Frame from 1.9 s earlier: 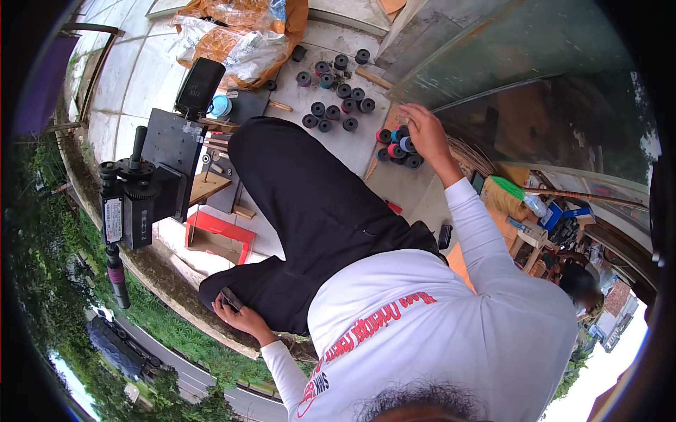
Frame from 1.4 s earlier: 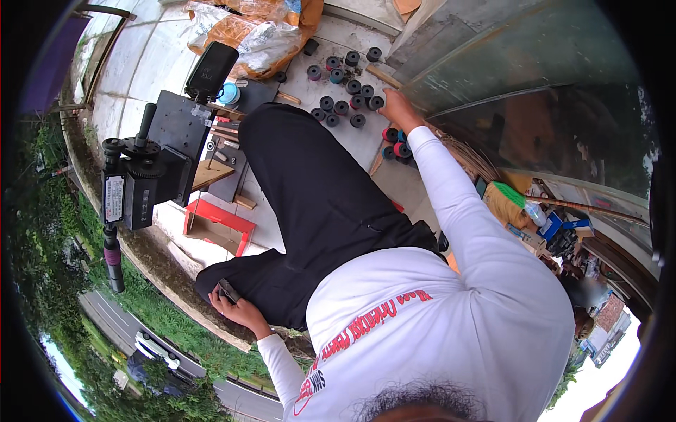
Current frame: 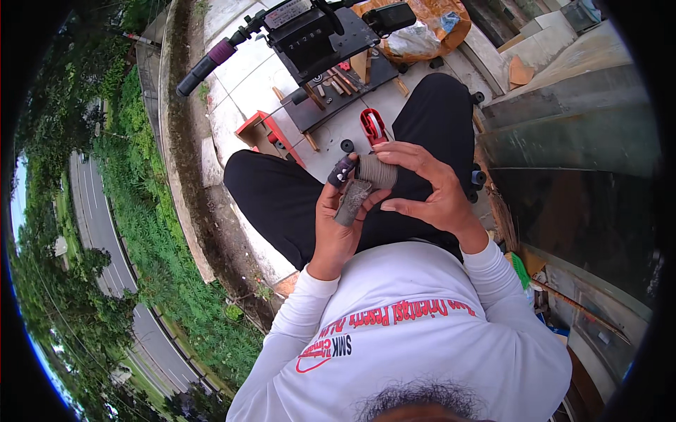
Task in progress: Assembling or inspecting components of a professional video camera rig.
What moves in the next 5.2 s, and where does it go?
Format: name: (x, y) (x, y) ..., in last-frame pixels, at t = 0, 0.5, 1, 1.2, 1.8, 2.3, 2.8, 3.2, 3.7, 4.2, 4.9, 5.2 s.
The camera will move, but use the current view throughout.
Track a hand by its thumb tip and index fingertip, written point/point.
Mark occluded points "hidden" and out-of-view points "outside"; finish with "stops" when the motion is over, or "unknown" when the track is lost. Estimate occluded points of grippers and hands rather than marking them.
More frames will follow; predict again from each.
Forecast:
grey thread spool: (377, 172) (364, 184) (358, 200) (348, 189) (286, 159) (280, 144) (267, 148) (263, 142) (246, 144) (260, 130) (278, 114) (269, 113)
left hand: (363, 193)/(355, 156) (362, 212)/(338, 174) (376, 213)/(349, 172) (361, 211)/(331, 170) (272, 164)/(277, 157) (268, 140)/(270, 138) (258, 140)/(266, 138) (254, 138)/(260, 138) (238, 141)/(244, 144) (251, 135)/(257, 133) (266, 120)/(269, 121) (289, 146)/(286, 131)
right hand: (391, 198)/(383, 158) (384, 201)/(380, 174) (381, 194)/(380, 186) (382, 183)/(379, 176) (314, 150)/(314, 152) (301, 124)/(301, 129) (280, 129)/(279, 134) (292, 123)/(290, 129) (268, 155)/(269, 160) (274, 157)/(274, 161) (298, 145)/(301, 143) (309, 147)/(312, 144)

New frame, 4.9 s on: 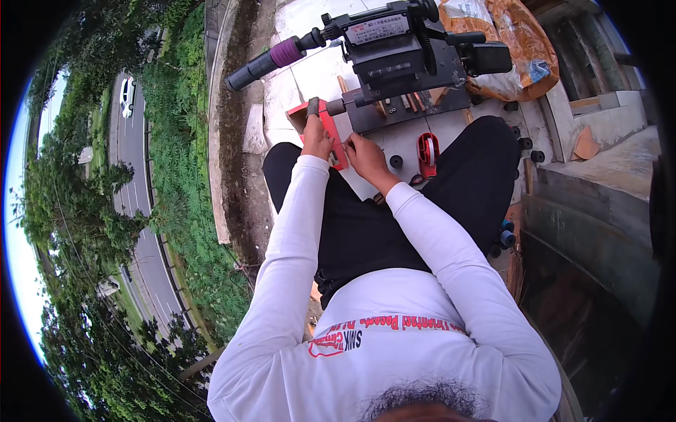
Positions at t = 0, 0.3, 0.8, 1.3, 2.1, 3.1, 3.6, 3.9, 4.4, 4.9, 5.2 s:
grey thread spool: (335, 107) (306, 126) stops
red tape dispenser: (428, 155) (428, 155) (428, 155) (428, 155) (428, 155) (428, 155) (429, 147) (429, 137) stops
left hand: (321, 108)/(323, 109) (336, 151)/(338, 135) (342, 153)/(329, 130) (338, 137)/(334, 119) (363, 116)/(362, 100) (386, 117)/(387, 103) (392, 120)/(390, 106) (389, 118)/(390, 104) (387, 118)/(388, 105) (387, 116)/(389, 104) (384, 115)/(385, 100)
right hand: (346, 145)/(350, 144) (356, 161)/(361, 157) (344, 131)/(350, 124) (337, 111)/(338, 101) (437, 165)/(442, 168) (440, 160)/(441, 165) (438, 160)/(436, 161) (440, 153)/(440, 152) (441, 159)/(437, 157) stops

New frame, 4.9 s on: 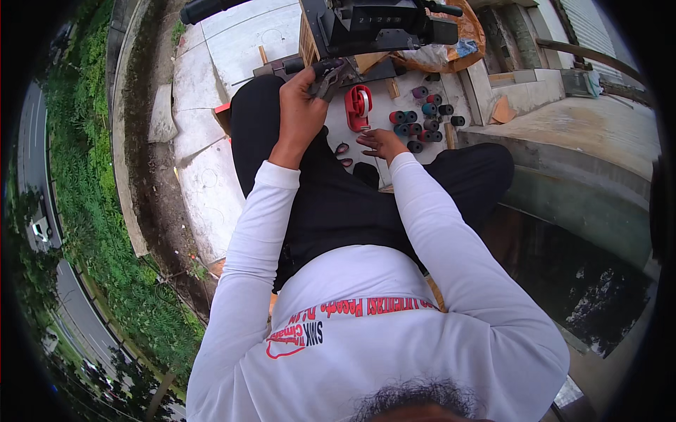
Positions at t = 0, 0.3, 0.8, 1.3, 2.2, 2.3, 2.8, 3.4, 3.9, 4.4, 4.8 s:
left hand: (333, 79)/(336, 67) (334, 76)/(337, 61) (303, 68)/(301, 52) (259, 27)/(257, 9) (266, 21)/(263, 7) (266, 21)/(262, 8) (268, 23)/(264, 11) (267, 36)/(263, 18) (254, 39)/(253, 23) (254, 38)/(253, 22) (257, 34)/(257, 19)
right hand: (366, 132)/(361, 132) (366, 131)/(362, 131) (346, 141)/(344, 137) (317, 62)/(312, 56) outside outside outside outside outside outside outside

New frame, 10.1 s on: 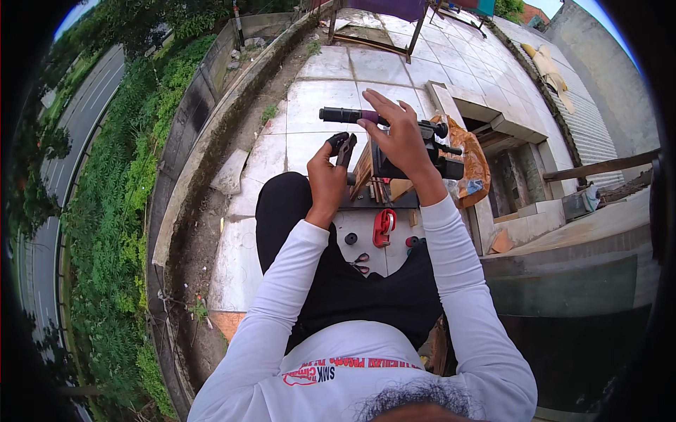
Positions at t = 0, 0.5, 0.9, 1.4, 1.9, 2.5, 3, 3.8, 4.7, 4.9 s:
black winding machine crank handle: (452, 150) (452, 150) (448, 150) (448, 145) (449, 127) (443, 138) (441, 166) (452, 133) (440, 151) (440, 165)
right hand: (368, 120)/(370, 95) (469, 162)/(472, 147) (452, 156)/(450, 138) (451, 149)/(449, 135) (447, 132)/(445, 118) (434, 137)/(432, 126) (434, 167)/(433, 156) (450, 137)/(448, 124) (430, 154)/(430, 144) (432, 166)/(431, 155)

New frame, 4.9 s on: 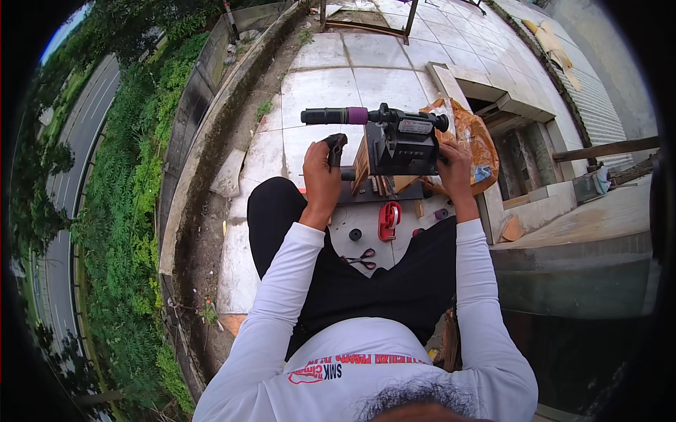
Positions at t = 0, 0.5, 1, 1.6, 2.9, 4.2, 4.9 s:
black winding machine crank handle: (444, 157) (455, 142) (448, 119) (451, 161) (448, 161) (447, 160) (449, 115)
left hand: (337, 151)/(338, 143) (337, 153)/(338, 146) (336, 152)/(336, 149) (335, 153)/(333, 150) (332, 155)/(331, 152) (328, 159)/(327, 155) (328, 161)/(328, 155)
right hand: (436, 158)/(434, 145) (455, 146)/(453, 132) (438, 123)/(436, 114) (447, 164)/(446, 151) (444, 163)/(443, 151) (443, 163)/(441, 152) (442, 118)/(440, 110)

